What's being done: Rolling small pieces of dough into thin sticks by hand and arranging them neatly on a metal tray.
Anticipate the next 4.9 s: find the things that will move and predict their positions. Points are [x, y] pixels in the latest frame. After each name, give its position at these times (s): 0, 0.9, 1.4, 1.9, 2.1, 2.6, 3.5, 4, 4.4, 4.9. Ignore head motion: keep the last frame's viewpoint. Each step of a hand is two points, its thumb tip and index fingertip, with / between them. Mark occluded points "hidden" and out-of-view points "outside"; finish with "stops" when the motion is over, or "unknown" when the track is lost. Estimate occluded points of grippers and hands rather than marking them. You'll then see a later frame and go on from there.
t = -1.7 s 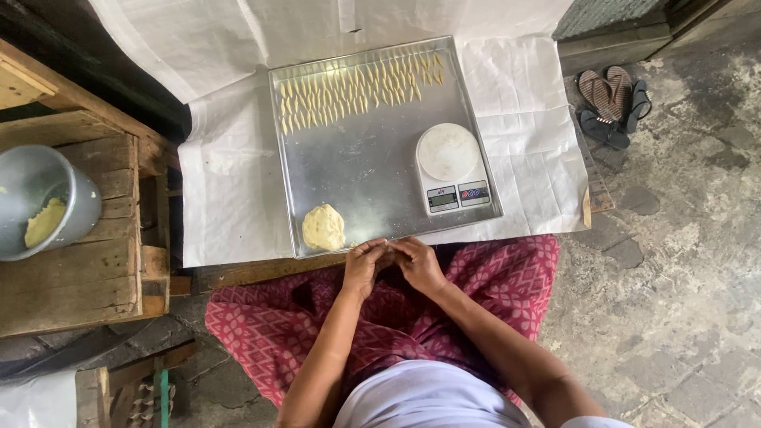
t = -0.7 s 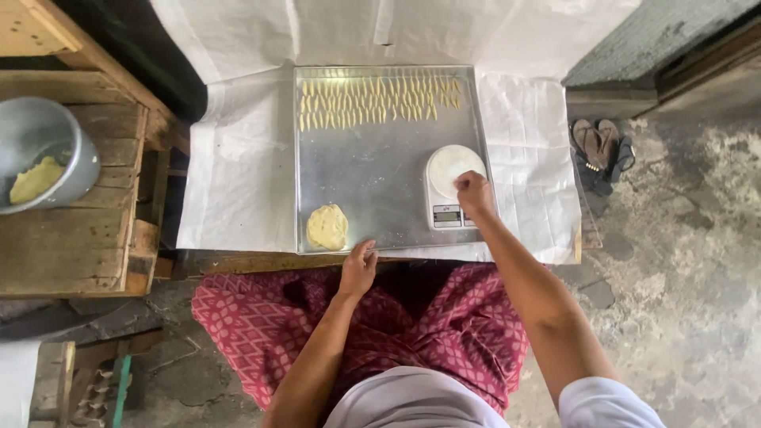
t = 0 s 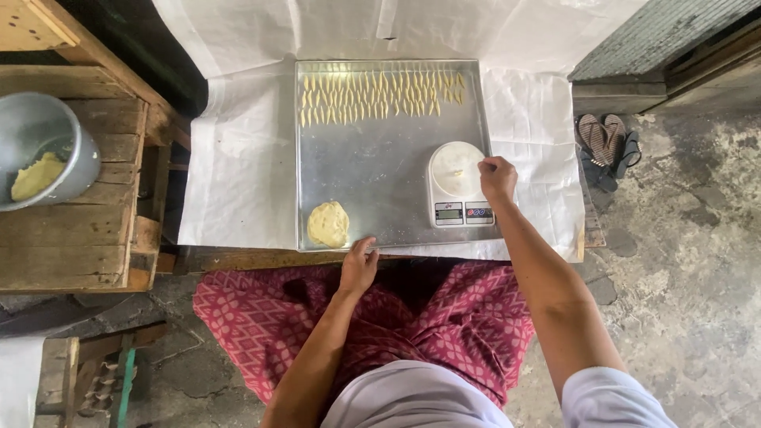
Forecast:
small dough piece: [457, 174] [413, 227] [386, 261] [381, 249] hidden hidden hidden hidden hidden hidden
left hand: [374, 250]/[374, 238] [376, 258]/[375, 247] [383, 256]/[384, 252] [384, 261]/[381, 241] [384, 263]/[384, 241] [393, 263]/[390, 247] [384, 236]/[393, 221] [338, 228]/[347, 204] [320, 232]/[330, 202] [339, 236]/[346, 206]
right hand: [479, 167]/[481, 164] [456, 183]/[453, 180] [387, 266]/[387, 253] [389, 265]/[382, 254] [390, 264]/[382, 258] [384, 272]/[385, 260] [394, 220]/[395, 203] [360, 266]/[370, 226] [358, 273]/[366, 231] [352, 272]/[361, 228]

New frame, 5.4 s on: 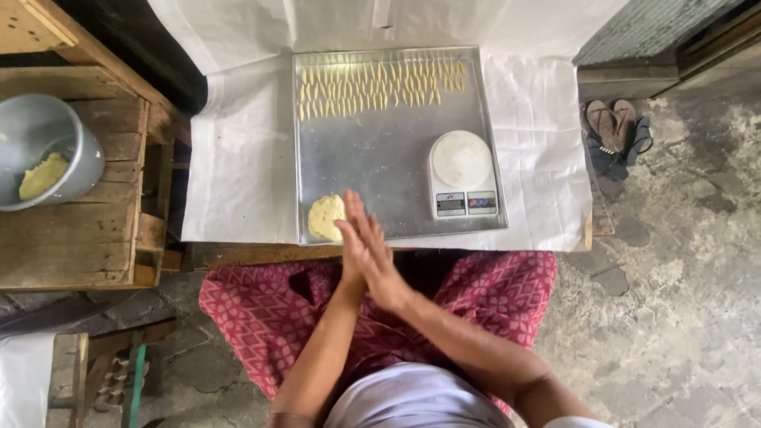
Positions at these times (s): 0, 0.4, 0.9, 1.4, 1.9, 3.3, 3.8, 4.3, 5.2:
small dough piece: hidden [363, 249] [366, 247] [369, 245] [371, 244] [393, 241] [393, 239] [391, 235] [442, 130]
left hand: [343, 225]/[346, 191] [325, 216]/[356, 186] [327, 223]/[360, 184] [325, 231]/[352, 188] [330, 212]/[377, 187] [389, 229]/[396, 225] [390, 229]/[396, 223] [386, 226]/[395, 221] [392, 225]/[386, 227]
right hand: [360, 265]/[359, 228] [366, 237]/[368, 193] [351, 282]/[369, 230] [352, 271]/[374, 219] [381, 230]/[383, 191] [391, 247]/[395, 235] [391, 249]/[400, 236] [394, 244]/[395, 231] [444, 146]/[444, 141]

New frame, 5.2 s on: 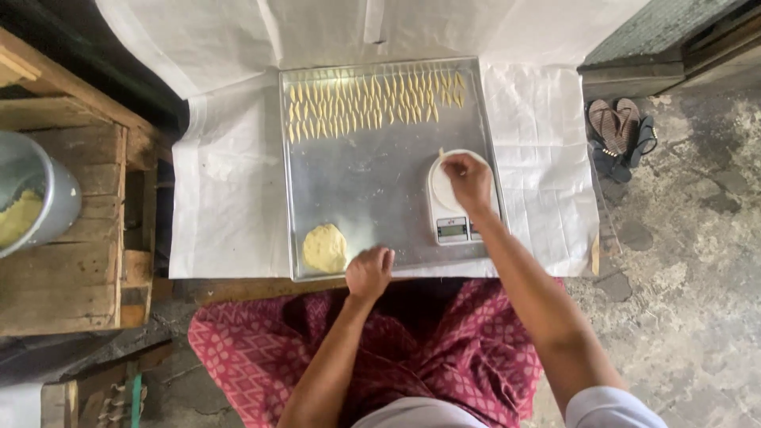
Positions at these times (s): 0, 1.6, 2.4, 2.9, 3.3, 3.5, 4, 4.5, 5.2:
small dough piece: [441, 153] [449, 115] stops
small dough piece: hidden hidden hidden hidden hidden hidden [373, 243] [400, 266] [406, 273]
left hand: [391, 252]/[385, 253] [394, 265]/[379, 259] [341, 261]/[341, 250] [346, 254]/[343, 253] [345, 253]/[342, 252] [343, 253]/[341, 252] [348, 257]/[345, 255] [390, 258]/[389, 255] [389, 264]/[394, 268]
right hand: [444, 168]/[443, 163] [345, 258]/[347, 243] [345, 255]/[348, 250] [347, 251]/[353, 250] [342, 253]/[356, 250] [343, 256]/[355, 251] [370, 244]/[374, 242] [391, 266]/[394, 264] [391, 274]/[395, 268]

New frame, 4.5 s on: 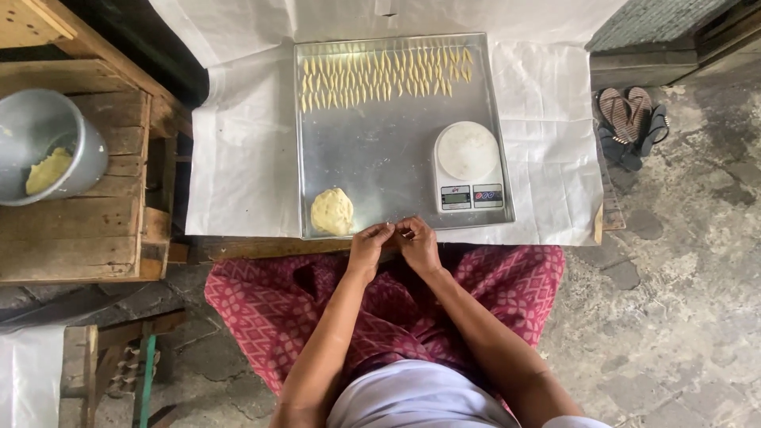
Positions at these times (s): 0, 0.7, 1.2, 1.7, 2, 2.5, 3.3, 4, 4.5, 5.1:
left hand: [391, 224]/[391, 224] [390, 227]/[395, 233] [406, 235]/[411, 219] [343, 222]/[354, 193] [357, 216]/[351, 184] [341, 216]/[356, 193] [372, 220]/[370, 199] [381, 218]/[373, 196] [366, 230]/[374, 202] [356, 215]/[359, 177]
right hand: [391, 230]/[394, 229] [392, 236]/[395, 230] [407, 189]/[407, 179] [377, 250]/[385, 219] [363, 247]/[371, 209] [366, 255]/[372, 208] [374, 241]/[369, 225] [402, 203]/[407, 179] [374, 216]/[384, 182] [379, 239]/[379, 204]

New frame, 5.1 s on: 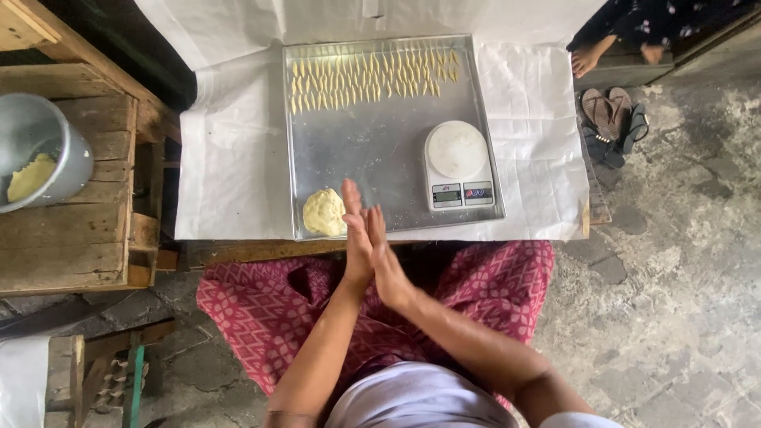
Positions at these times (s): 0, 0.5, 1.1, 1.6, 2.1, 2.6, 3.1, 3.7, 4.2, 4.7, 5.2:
left hand: [350, 218]/[351, 180] [333, 227]/[337, 187] [319, 221]/[320, 186] [332, 227]/[341, 196] [328, 228]/[339, 196] [331, 224]/[337, 194] [341, 222]/[349, 193] [334, 217]/[355, 188] [355, 217]/[362, 174] [338, 230]/[344, 188] [335, 220]/[336, 181]
right hand: [373, 242]/[372, 207] [376, 262]/[369, 225] [362, 273]/[363, 225] [364, 269]/[374, 221] [362, 284]/[374, 229] [361, 277]/[372, 228] [364, 243]/[373, 203] [373, 256]/[375, 211] [357, 258]/[372, 204] [370, 247]/[361, 204] [359, 272]/[362, 216]

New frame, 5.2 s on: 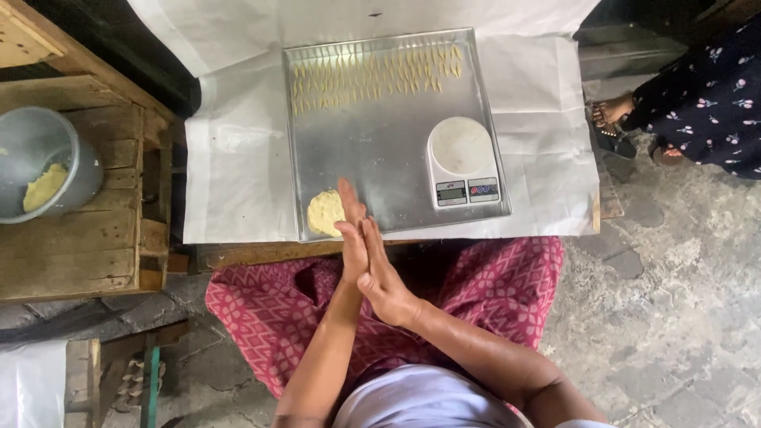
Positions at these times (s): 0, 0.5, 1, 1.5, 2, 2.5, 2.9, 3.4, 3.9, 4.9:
small dough piece: hidden [356, 227] [402, 199] [454, 95] [440, 91] [450, 88] stops
left hand: [337, 220]/[339, 179] [306, 213]/[349, 169] [367, 201]/[374, 183] [396, 213]/[389, 223] [388, 205]/[388, 220] [389, 206]/[391, 219] [392, 237]/[390, 242] [341, 221]/[338, 217] stops
right hand: [361, 275]/[364, 216] [379, 225]/[375, 200] [404, 207]/[402, 201] [453, 102]/[456, 101] [444, 94]/[443, 93] [450, 88]/[448, 92] [364, 201]/[362, 199] [344, 221]/[344, 220] [344, 231]/[349, 228] [351, 220]/[353, 217]

